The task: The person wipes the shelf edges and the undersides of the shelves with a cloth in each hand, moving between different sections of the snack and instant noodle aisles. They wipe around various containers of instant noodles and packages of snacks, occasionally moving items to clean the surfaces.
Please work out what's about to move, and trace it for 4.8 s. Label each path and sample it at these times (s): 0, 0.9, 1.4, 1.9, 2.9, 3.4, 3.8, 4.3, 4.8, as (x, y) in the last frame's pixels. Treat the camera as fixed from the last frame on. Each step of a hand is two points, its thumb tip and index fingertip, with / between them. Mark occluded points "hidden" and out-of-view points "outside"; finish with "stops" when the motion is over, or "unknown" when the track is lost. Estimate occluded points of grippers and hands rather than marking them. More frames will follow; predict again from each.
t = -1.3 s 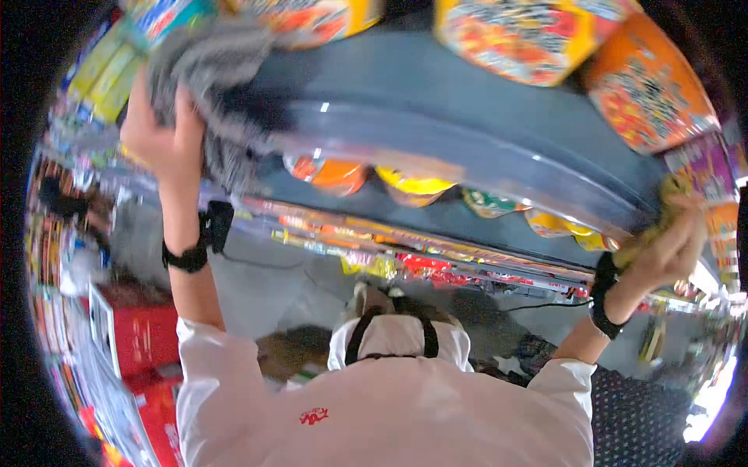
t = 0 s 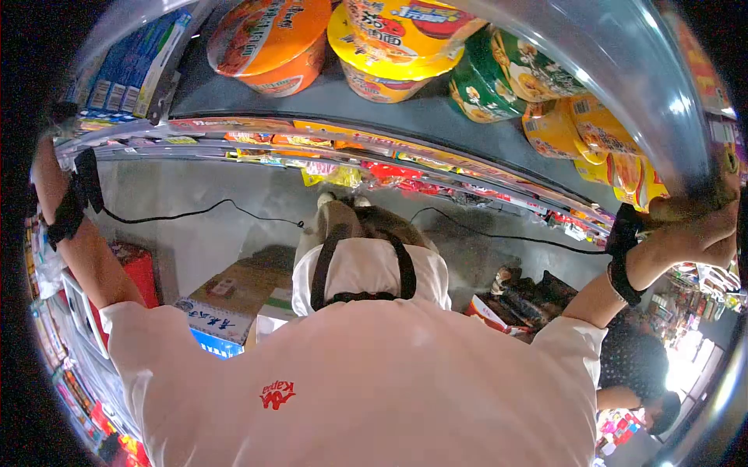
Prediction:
olive yellow cloth: (690, 208) hidden (704, 216) (654, 453) (663, 97) (617, 83) (611, 73) (637, 109) (572, 95)

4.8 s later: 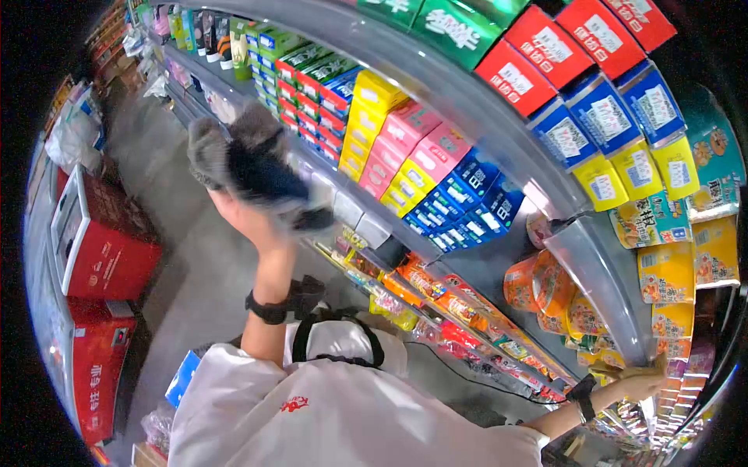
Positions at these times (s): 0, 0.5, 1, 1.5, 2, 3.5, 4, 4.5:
gray and navy cloth: (257, 166) (337, 242) (376, 222) (318, 173) (401, 253) (285, 309) (297, 312) (309, 315)
olive yellow cloth: (625, 371) (489, 332) (448, 321) (423, 326) (407, 306) (394, 259) (387, 252) (397, 254)
left hand: (239, 175)/(229, 161) (346, 232)/(355, 233) (404, 240)/(405, 236) (351, 186)/(357, 182) (415, 281)/(415, 272) (298, 304)/(286, 288) unknown
right hand: (663, 370)/(664, 362) (528, 337)/(522, 318) (454, 311)/(452, 290) (437, 307)/(419, 302) (419, 301)/(410, 289) (382, 231)/(388, 220) (381, 259)/(389, 246) (394, 229)/(401, 220)

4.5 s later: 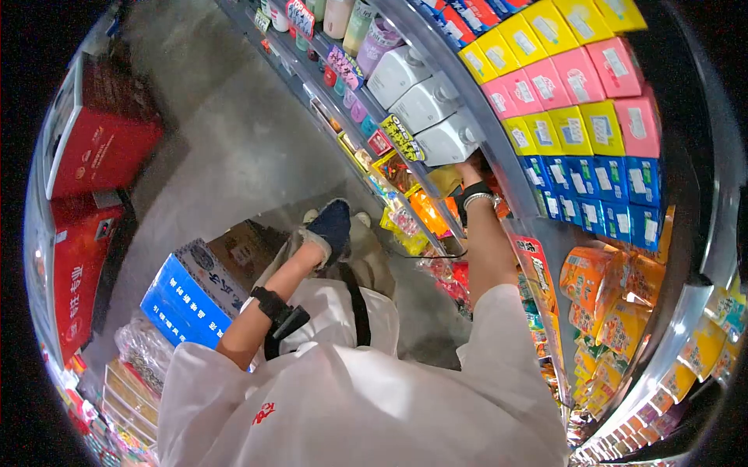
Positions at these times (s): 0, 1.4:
gray and navy cloth: (330, 229) (318, 205)
olive yellow cloth: (448, 179) (423, 192)
left hand: (349, 229)/(347, 208) (338, 211)/(335, 185)
right hand: (454, 150)/(463, 143) (423, 196)/(433, 176)

